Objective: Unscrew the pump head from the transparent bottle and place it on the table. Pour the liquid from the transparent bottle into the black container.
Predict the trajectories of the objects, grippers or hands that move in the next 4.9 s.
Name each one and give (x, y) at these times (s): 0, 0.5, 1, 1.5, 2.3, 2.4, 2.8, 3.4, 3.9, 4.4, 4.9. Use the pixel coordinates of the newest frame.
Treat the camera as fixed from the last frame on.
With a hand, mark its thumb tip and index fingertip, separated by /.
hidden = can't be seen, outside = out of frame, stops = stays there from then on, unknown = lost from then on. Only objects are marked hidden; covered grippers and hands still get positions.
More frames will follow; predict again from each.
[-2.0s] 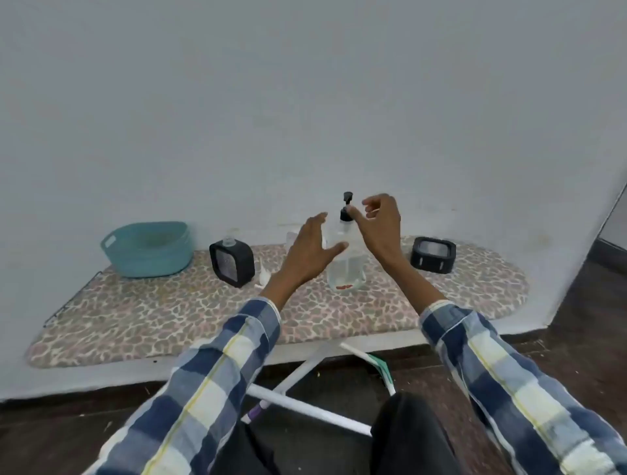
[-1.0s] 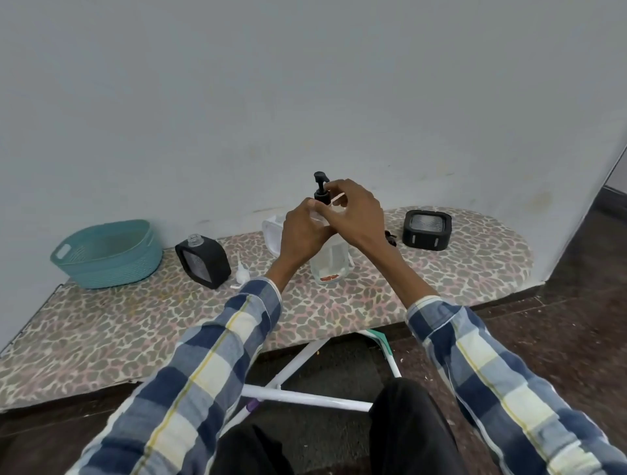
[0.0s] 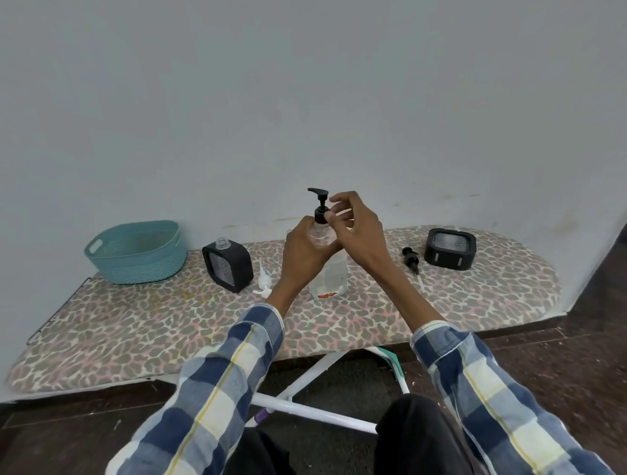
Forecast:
black pump head with long tube: (321, 214) (322, 211) (325, 188) (343, 173) (409, 121) (428, 118) (423, 193) (393, 234) (383, 252) stops
left hand: (344, 235)/(325, 222) (346, 233)/(325, 222) (347, 232)/(323, 226) (348, 232)/(323, 228) (350, 234)/(325, 225) (350, 234)/(326, 225) (348, 236)/(327, 227) (349, 236)/(328, 229) (350, 235)/(329, 228) (331, 228)/(317, 218) (257, 264)/(214, 266)
right hand: (324, 216)/(330, 204) (329, 205)/(334, 204) (325, 194)/(326, 187) (339, 183)/(343, 178) (407, 129)/(403, 130) (427, 128)/(420, 131) (422, 191)/(413, 208) (387, 236)/(396, 241) (364, 229)/(358, 229) (311, 269)/(335, 243) (304, 283)/(331, 249)

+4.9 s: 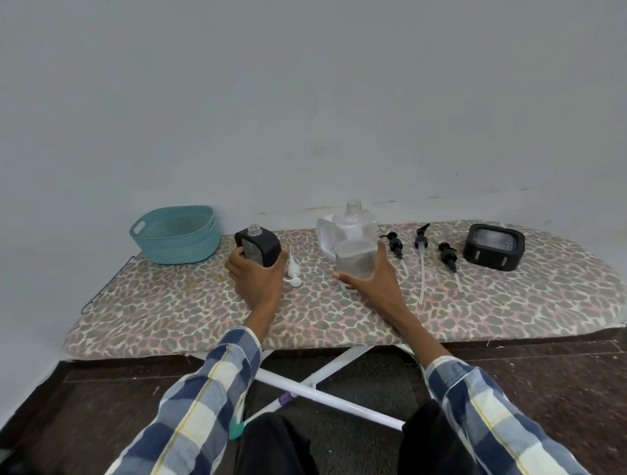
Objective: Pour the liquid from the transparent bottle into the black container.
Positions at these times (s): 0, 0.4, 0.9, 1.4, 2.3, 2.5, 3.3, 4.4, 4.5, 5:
black square container with clear window: (259, 249) (258, 247) (276, 238) (298, 260) (290, 263) stops
left hand: (286, 253)/(245, 253) (282, 252)/(249, 252) (263, 232)/(258, 230) (283, 249)/(281, 254) (275, 257)/(268, 248) stops
right hand: (333, 275)/(363, 242) (332, 274)/(363, 238) (332, 274)/(363, 241) (333, 274)/(363, 241) (337, 278)/(361, 240) (353, 282)/(364, 238) (360, 287)/(364, 240) (367, 276)/(364, 227) (367, 276)/(363, 225) (371, 269)/(362, 220)

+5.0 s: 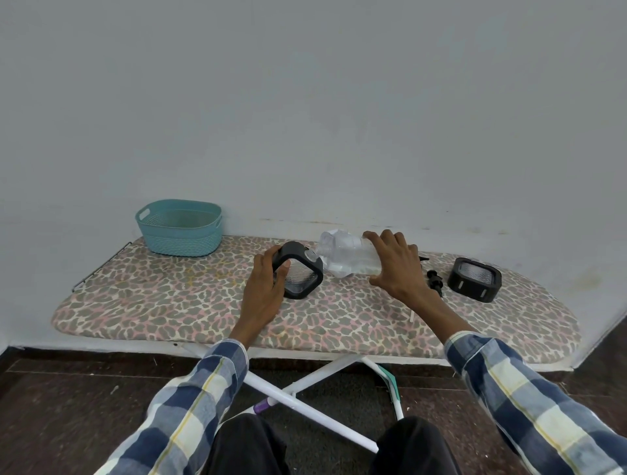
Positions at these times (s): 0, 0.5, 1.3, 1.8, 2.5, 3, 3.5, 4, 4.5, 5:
right hand: (370, 284)/(368, 237) (370, 281)/(368, 235) (374, 278)/(368, 233) (375, 278)/(368, 233) (376, 277)/(368, 232) stops

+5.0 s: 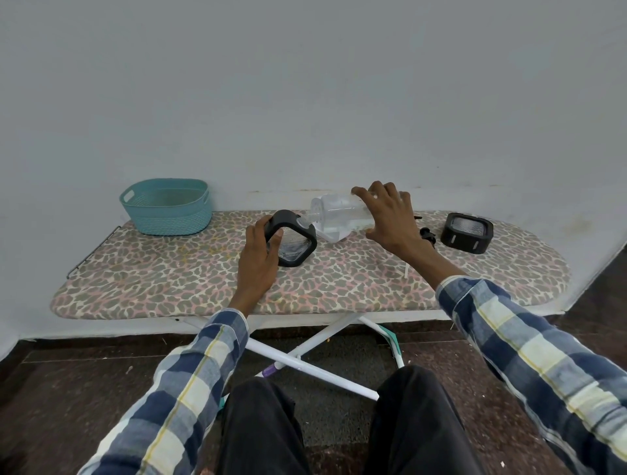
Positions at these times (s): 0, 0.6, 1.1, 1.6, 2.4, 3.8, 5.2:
right hand: (372, 236)/(359, 193) (372, 236)/(359, 193) (372, 236)/(359, 193) (373, 234)/(358, 192) (373, 234)/(359, 193) (374, 233)/(359, 192) (337, 240)/(366, 209)

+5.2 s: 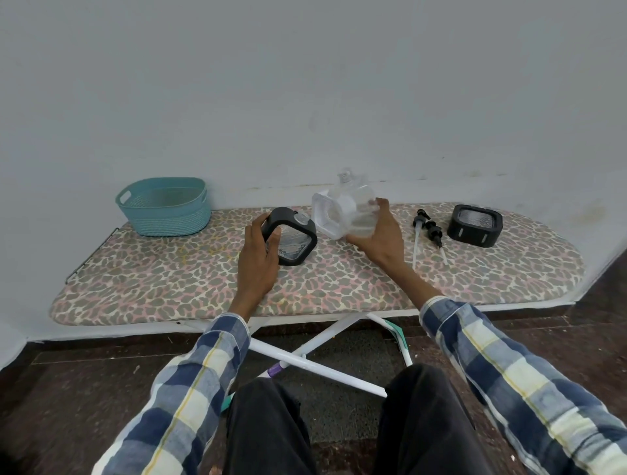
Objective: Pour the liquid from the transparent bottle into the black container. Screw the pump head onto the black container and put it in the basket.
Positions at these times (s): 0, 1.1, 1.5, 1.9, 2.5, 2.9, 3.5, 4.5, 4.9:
black pump head with short tube: (435, 234) (429, 232) (427, 231) (376, 197) (320, 170) (318, 171) (290, 211) stops
left hand: (276, 229)/(266, 215) (281, 229)/(273, 220) (280, 228)/(271, 218) (280, 228)/(271, 218) (277, 229)/(269, 223) stops
right hand: (339, 237)/(369, 204) (427, 239)/(431, 226) (415, 233)/(421, 228) (367, 200)/(375, 189) (320, 175)/(333, 169) (320, 175)/(332, 169) (297, 215)/(301, 215) (285, 220)/(294, 204) (291, 218)/(295, 205)

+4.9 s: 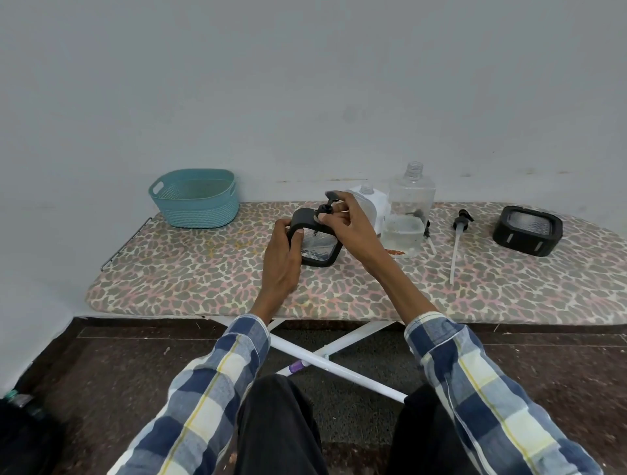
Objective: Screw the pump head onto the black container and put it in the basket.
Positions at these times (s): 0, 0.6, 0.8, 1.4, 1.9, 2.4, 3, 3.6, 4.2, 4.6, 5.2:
black pump head with short tube: (325, 211) (327, 213) (325, 212) (324, 213) (321, 212) (322, 212) (324, 212) (329, 217) (334, 220) (323, 214) (314, 213)
right hand: (320, 216)/(325, 202) (319, 217)/(331, 210) (324, 220)/(323, 206) (315, 217)/(329, 212) (315, 217)/(325, 210) (317, 216)/(318, 209) (318, 216)/(326, 211) (324, 191)/(336, 225) (348, 191)/(342, 222) (320, 223)/(325, 212) (312, 237)/(329, 216)

